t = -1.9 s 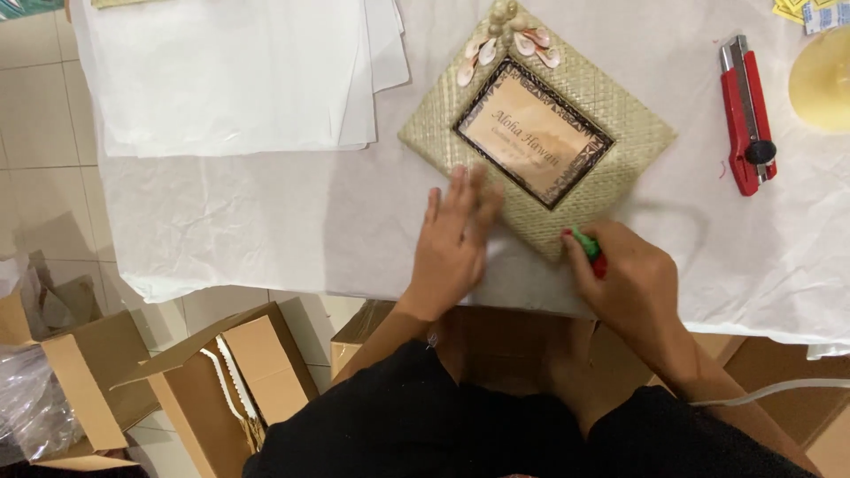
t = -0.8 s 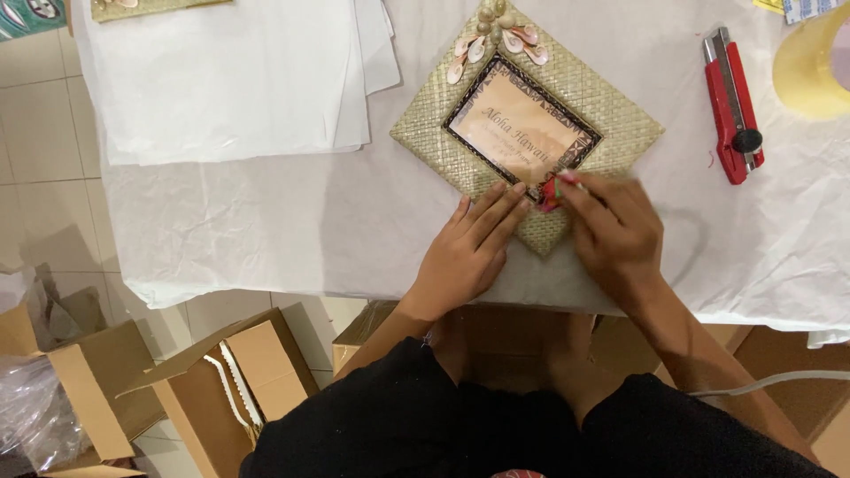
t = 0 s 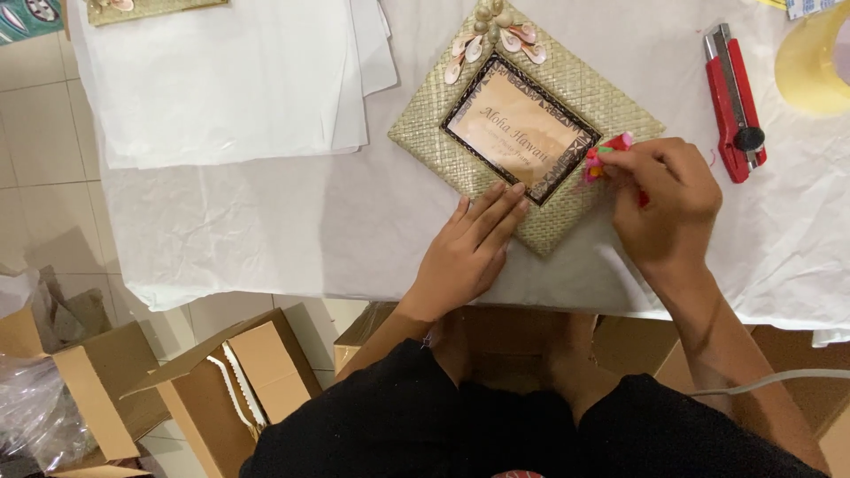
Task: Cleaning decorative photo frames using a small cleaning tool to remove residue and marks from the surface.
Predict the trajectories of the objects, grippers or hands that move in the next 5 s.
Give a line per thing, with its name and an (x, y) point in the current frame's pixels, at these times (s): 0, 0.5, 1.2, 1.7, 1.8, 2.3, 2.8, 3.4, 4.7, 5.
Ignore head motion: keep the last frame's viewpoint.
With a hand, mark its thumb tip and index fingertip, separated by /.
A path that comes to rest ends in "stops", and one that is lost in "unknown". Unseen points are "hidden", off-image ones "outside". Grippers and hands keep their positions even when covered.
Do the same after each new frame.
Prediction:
colorful floral cleaning cloth: (607, 159) (575, 202) (557, 215) (575, 203) (585, 195) (556, 206) (597, 179) (601, 160) (597, 164) (623, 150)
left hand: (504, 237)/(525, 206) (506, 236)/(525, 203) (540, 255)/(542, 212) (543, 252)/(546, 214) (543, 252)/(545, 213) (544, 250)/(540, 216) stops
right hand: (630, 163)/(601, 158) (584, 207)/(584, 195) (565, 218)/(550, 207) (587, 197)/(576, 190) (590, 191)/(588, 181) (561, 207)/(557, 203) (605, 182)/(615, 162) (616, 157)/(612, 154) (605, 166)/(608, 157) (641, 160)/(631, 145)

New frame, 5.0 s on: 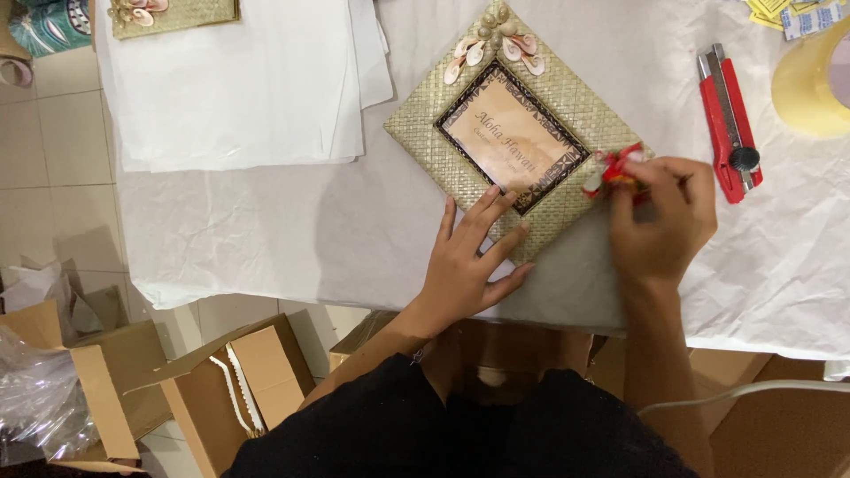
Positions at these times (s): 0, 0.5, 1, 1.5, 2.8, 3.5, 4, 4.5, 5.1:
colorful floral cleaning cloth: (618, 170) (603, 175) (578, 191) (585, 189) (577, 196) (574, 194) (593, 188) (587, 182) (598, 177)
left hand: (535, 264)/(529, 231) (533, 265)/(530, 228) (533, 264)/(531, 230) (532, 265)/(530, 229) (530, 266)/(529, 230) (533, 267)/(530, 229) (298, 258)/(273, 239) (286, 279)/(255, 236) (262, 284)/(256, 235)
right hand: (636, 180)/(625, 165) (614, 176)/(611, 165) (575, 195)/(576, 187) (586, 193)/(586, 188) (577, 200)/(571, 197) (573, 195)/(568, 193) (595, 189)/(593, 185) (583, 184)/(583, 178) (595, 177)/(598, 168)

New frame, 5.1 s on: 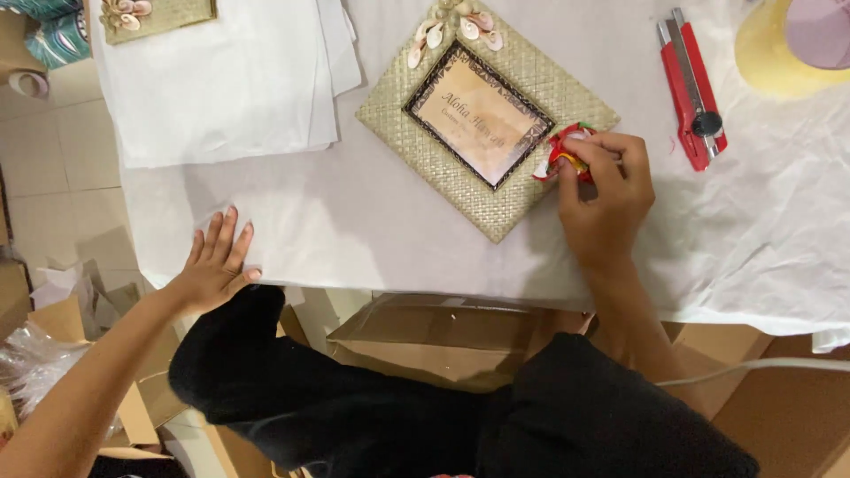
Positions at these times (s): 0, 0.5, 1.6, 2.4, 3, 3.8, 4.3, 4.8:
woven photo frame with shell decoration: (481, 116) (477, 112) (470, 113) (473, 111) (467, 69) (467, 73) (480, 66) (482, 49)
colorful floral cleaning cloth: (567, 151) (553, 170) (530, 171) (520, 185) (548, 120) (562, 89) (582, 80) (590, 80)
left hand: (259, 271)/(252, 224) (279, 244)/(259, 205) (487, 229)/(495, 200) (487, 228)/(497, 199) (458, 187)/(473, 158) (442, 198)/(462, 172) (457, 186)/(449, 155) (419, 128)/(398, 98)
right hand: (565, 152)/(566, 143) (547, 169)/(551, 161) (533, 178)/(530, 165) (524, 193)/(512, 180) (543, 124)/(537, 110) (554, 105)/(545, 85) (560, 100)/(571, 55) (566, 92)/(592, 53)

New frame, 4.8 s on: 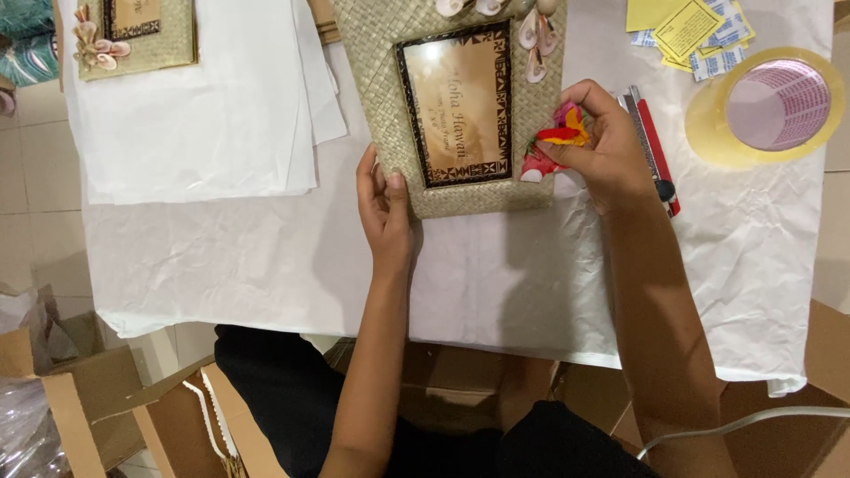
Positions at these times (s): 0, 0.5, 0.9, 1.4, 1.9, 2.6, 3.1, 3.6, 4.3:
woven photo frame with shell decoration: (457, 105) (459, 101) (462, 105) (469, 123) (466, 119) (475, 129) (473, 131) (475, 142) (474, 142)
colorful floral cleaning cloth: (558, 138) (570, 115) (555, 123) (561, 138) (554, 134) (538, 159) (538, 145) (532, 192) (534, 176)
left hand: (395, 176)/(375, 145) (396, 174)/(374, 142) (397, 175)/(375, 143) (397, 179)/(387, 150) (395, 178)/(383, 148) (399, 177)/(394, 148) stops
right hand: (536, 147)/(559, 114) (574, 113)/(580, 77) (565, 111)/(547, 95) (571, 136)/(550, 117) (577, 129)/(549, 106) (518, 170)/(522, 139) (525, 141)/(529, 125) (530, 197)/(521, 185) (534, 172)/(518, 160)

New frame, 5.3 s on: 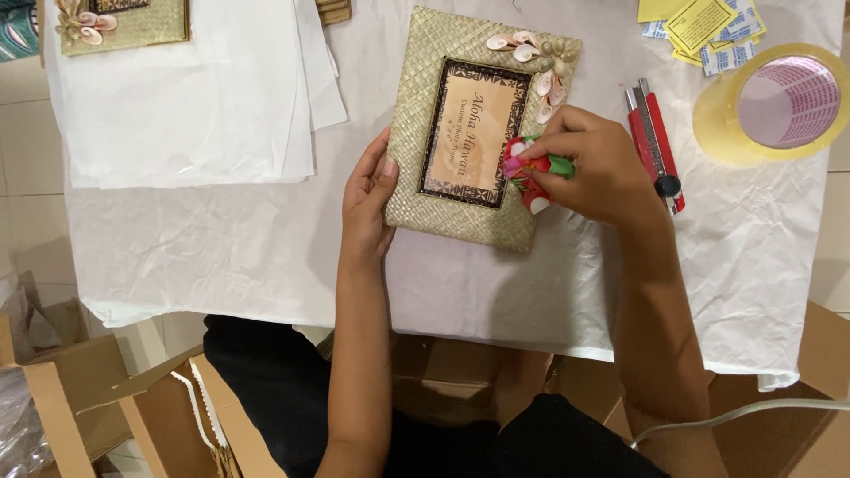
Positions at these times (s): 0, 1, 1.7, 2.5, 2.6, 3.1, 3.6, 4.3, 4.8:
colorful floral cleaning cloth: (531, 170) (545, 152) (537, 180) (544, 164) (542, 172) (539, 190) (542, 166) (536, 163) (534, 181)
right hand: (529, 166)/(526, 157) (546, 137)/(533, 121) (530, 179)/(525, 169) (547, 156)/(538, 142) (543, 166)/(534, 155) (531, 195)/(522, 181) (545, 157)/(536, 144) (536, 151)/(531, 141) (527, 183)/(524, 168)

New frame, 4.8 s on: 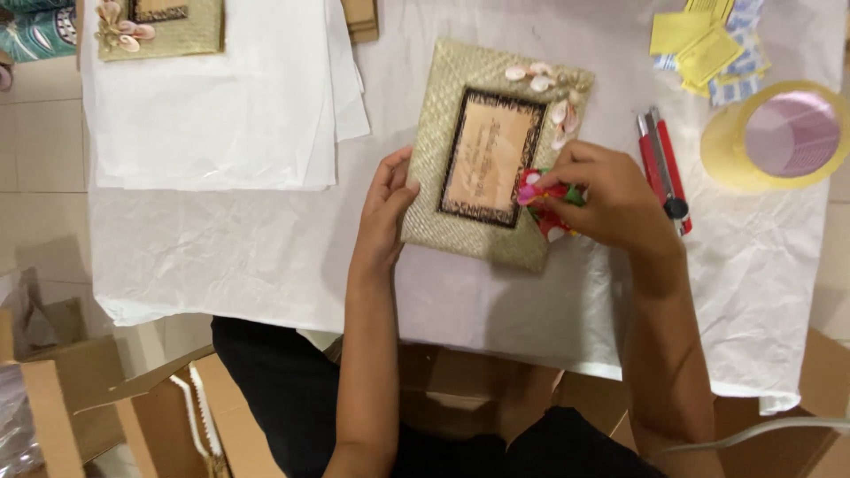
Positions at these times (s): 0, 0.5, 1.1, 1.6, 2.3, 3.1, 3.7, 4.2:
woven photo frame with shell decoration: (493, 157) (481, 163) (467, 167) (476, 161) (478, 166) stops
colorful floral cleaning cloth: (546, 200) (534, 207) (570, 106) (574, 98) (586, 106) (560, 89) (585, 116) (566, 102)
left hand: (414, 184)/(410, 150) (424, 122)/(421, 105) (416, 125)/(411, 111) (423, 126)/(411, 141) (425, 131)/(403, 150) stops
right hand: (539, 202)/(537, 188) (534, 211)/(520, 198) (555, 120)/(558, 86) (574, 90)/(565, 74) (571, 108)/(574, 82) (558, 103)/(555, 84) (577, 105)/(580, 92) (557, 111)/(562, 85)

